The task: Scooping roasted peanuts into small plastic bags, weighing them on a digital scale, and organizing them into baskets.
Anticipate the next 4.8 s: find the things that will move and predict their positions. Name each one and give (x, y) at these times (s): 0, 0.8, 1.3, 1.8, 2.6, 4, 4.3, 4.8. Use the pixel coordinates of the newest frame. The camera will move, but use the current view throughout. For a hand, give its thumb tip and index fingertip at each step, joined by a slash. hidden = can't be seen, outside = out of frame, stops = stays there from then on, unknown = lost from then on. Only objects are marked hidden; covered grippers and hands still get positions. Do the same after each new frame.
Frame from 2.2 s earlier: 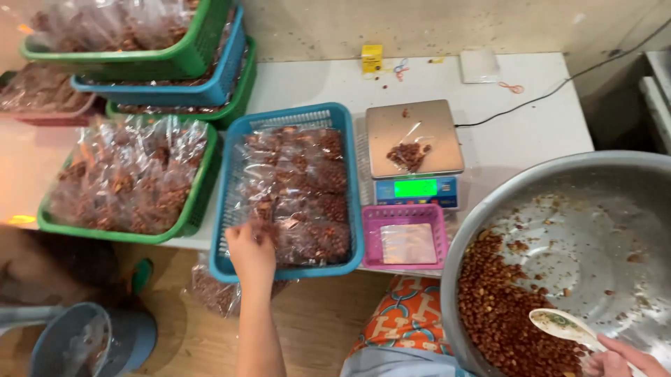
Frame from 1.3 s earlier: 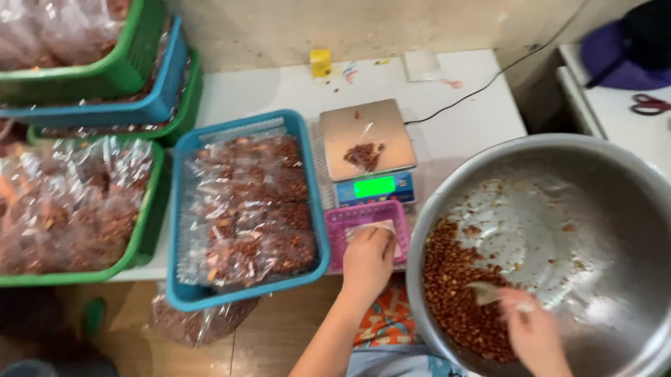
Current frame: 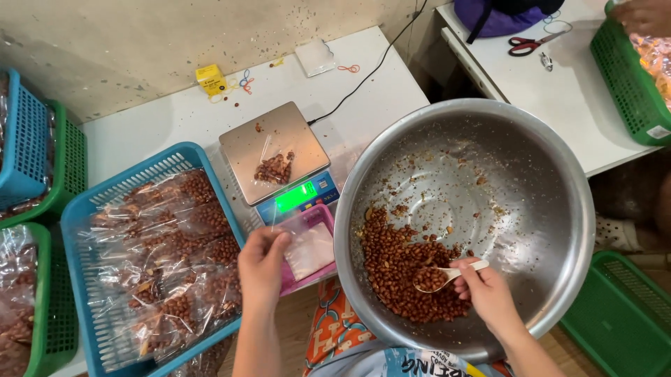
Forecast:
white plastic spoon: (445, 275) (488, 280) (458, 301) (501, 263) (459, 274) (452, 303) stops
small clear bag of peanuts: (274, 167) (274, 167) (274, 167) (287, 166) (322, 166) (429, 278) stops
small clear bag of peanuts: (291, 230) (431, 303) (431, 301) (292, 173) (281, 162) stops
left hand: (284, 236)/(286, 240) (420, 298)/(408, 309) (450, 324)/(448, 290) (298, 162)/(300, 185) (309, 167)/(321, 162) (429, 275)/(439, 273) (432, 275)/(443, 273) (431, 283)/(439, 273)
right hand: (463, 268)/(450, 267) (513, 276)/(494, 270) (474, 324)/(462, 312) (521, 281)/(513, 267) (474, 284)/(466, 273) (452, 301)/(435, 281) (455, 299)/(439, 280) (453, 302)/(436, 285)

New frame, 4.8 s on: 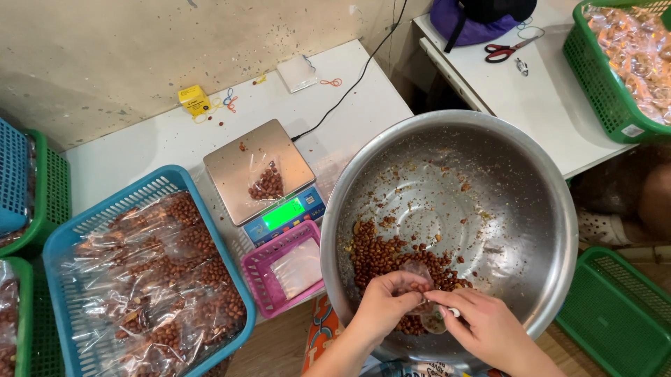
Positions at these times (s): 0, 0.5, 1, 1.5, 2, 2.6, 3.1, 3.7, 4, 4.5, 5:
white plastic spoon: (443, 315) (447, 306) (445, 312) (446, 312) (451, 310) (443, 299) (452, 303) (441, 283) (447, 279) (422, 262) (474, 282)
small clear bag of peanuts: (419, 293) (419, 292) (414, 297) (416, 302) (418, 310) (265, 182) (263, 190) stops
small clear bag of peanuts: (265, 181) (265, 181) (265, 181) (265, 181) (265, 181) (235, 161) (212, 145) (148, 324) (132, 325) (158, 300) (158, 300)
left hand: (421, 294)/(429, 283) (424, 290)/(427, 283) (419, 295)/(425, 285) (417, 283)/(428, 284) (419, 288)/(432, 288) (266, 173)/(273, 176) (201, 166)/(215, 156) (147, 331)/(135, 321) (156, 307)/(136, 312) (301, 264)/(289, 248) (280, 269)/(286, 254)
right hand: (443, 312)/(426, 296) (444, 305)/(427, 284) (440, 310)/(423, 295) (440, 310)/(423, 286) (448, 307)/(432, 280) (450, 301)/(436, 278) (460, 297)/(451, 283) (441, 281)/(443, 277) (450, 279)/(446, 270) (437, 260)/(426, 256) (477, 274)/(471, 277)

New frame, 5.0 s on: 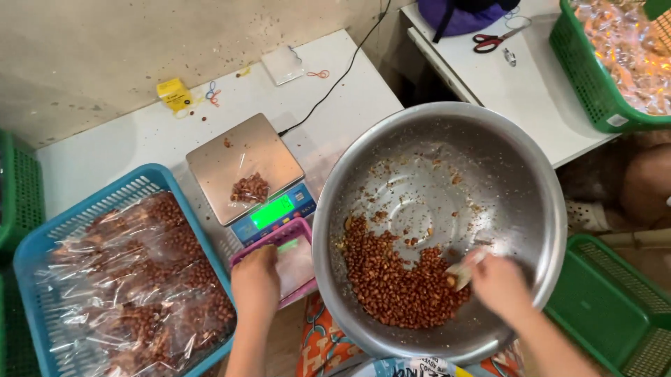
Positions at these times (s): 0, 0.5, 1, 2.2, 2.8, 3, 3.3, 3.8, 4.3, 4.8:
white plastic spoon: (464, 271) (451, 278) (480, 267) (457, 273) (441, 275) (436, 285) (417, 273) (436, 281) (469, 260) (430, 284)
small clear bag of peanuts: (250, 186) (250, 186) (250, 186) (177, 156) (135, 306) (129, 297) stops
small clear bag of peanuts: (288, 257) (368, 282) (418, 289) (251, 170) stops
small clear bag of peanuts: hidden hidden hidden hidden hidden hidden hidden hidden (269, 248) (278, 262)
left hand: (269, 264)/(274, 249) (369, 287)/(365, 266) (413, 292)/(409, 281) (171, 168)/(177, 157) (155, 303)/(123, 312) (184, 293)/(167, 292) (296, 265)/(297, 254) (276, 258)/(271, 248) (253, 257)/(257, 250) (271, 270)/(285, 264)
right hand: (468, 263)/(462, 266) (465, 270)/(454, 272) (494, 261)/(479, 259) (479, 277)/(468, 273) (447, 273)/(442, 270) (446, 279)/(441, 273) (427, 275)/(420, 274) (436, 276)/(427, 283) (475, 259)/(470, 254) (443, 275)/(433, 277)

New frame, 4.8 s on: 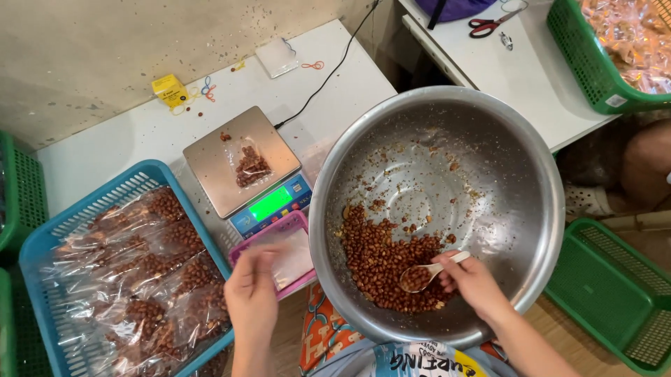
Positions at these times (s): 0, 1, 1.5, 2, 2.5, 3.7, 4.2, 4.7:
white plastic spoon: (431, 271) (440, 276) (483, 244) (446, 268) (434, 271) (257, 137) (210, 138) (214, 140)
small clear bag of peanuts: (251, 164) (251, 164) (251, 164) (207, 136) (190, 276) (147, 306) stops
small clear bag of peanuts: (278, 251) (417, 276) (291, 189) (246, 178) (246, 178) (253, 183) (241, 181) (242, 181)
left hand: (271, 259)/(285, 253) (430, 300)/(423, 262) (286, 175)/(307, 190) (194, 140)/(180, 127) (170, 292)/(176, 284) (274, 202)/(235, 178) (259, 198)/(198, 187) (259, 195)/(201, 187)
right hand: (443, 262)/(433, 264) (451, 287)/(439, 274) (500, 260)/(493, 247) (458, 273)/(450, 264) (445, 271)/(437, 265) (263, 141)/(253, 134) (204, 127)/(199, 124) (212, 133)/(210, 132)

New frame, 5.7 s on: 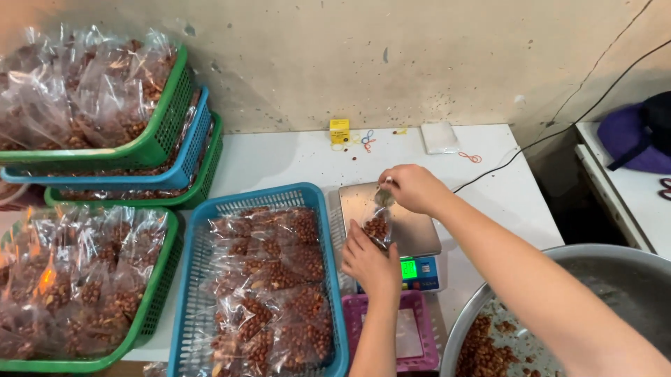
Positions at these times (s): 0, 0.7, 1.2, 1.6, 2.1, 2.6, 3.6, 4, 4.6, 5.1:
white plastic spoon: (385, 192) (375, 185) (377, 191) (447, 205) outside outside outside outside outside outside
small clear bag of peanuts: (376, 227) (372, 231) (370, 233) (377, 232) (379, 234) (379, 234) (379, 234) (379, 234) (379, 234) (389, 192)
small clear bag of peanuts: hidden hidden hidden hidden hidden hidden outside outside (462, 289) (396, 240)
left hand: (394, 250)/(351, 222) (390, 253)/(348, 232) (388, 250)/(348, 233) (400, 258)/(362, 230) (381, 327)/(385, 302) (389, 319)/(398, 309) outside outside (460, 276)/(472, 290) (385, 200)/(389, 191)
right hand: (383, 182)/(379, 181) (377, 181)/(371, 178) (380, 184)/(373, 185) (468, 229)/(457, 213) outside outside outside outside outside outside

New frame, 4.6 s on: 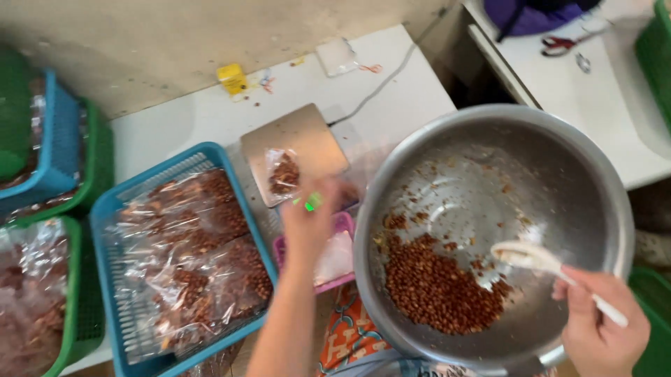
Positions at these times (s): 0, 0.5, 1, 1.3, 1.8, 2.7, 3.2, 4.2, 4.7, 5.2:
white plastic spoon: (547, 267) (488, 283) (483, 307) (473, 336) (485, 339) (487, 341) (503, 320) hidden hidden hidden
small clear bag of peanuts: (283, 173) (251, 124) (424, 270) (441, 297) (449, 313) (453, 328) (432, 287) (291, 179) stops
small clear bag of peanuts: (338, 195) (296, 173) (296, 173) (296, 173) (296, 173) (296, 173) (296, 173) (174, 282) (174, 316) (173, 302)
left hand: (332, 184)/(349, 194) (251, 134)/(251, 123) (421, 276)/(406, 244) (447, 305)/(452, 287) (447, 292)/(460, 305) (457, 317)/(467, 318) (427, 270)/(438, 269) (164, 292)/(167, 284) (200, 312)/(180, 312) (180, 292)/(155, 294)
right hand: (576, 284)/(568, 273) (506, 291)/(492, 284) (487, 291)/(489, 296) (467, 326)/(451, 302) (475, 328)/(460, 302) (476, 329)/(456, 300) (499, 305)/(487, 272) unknown

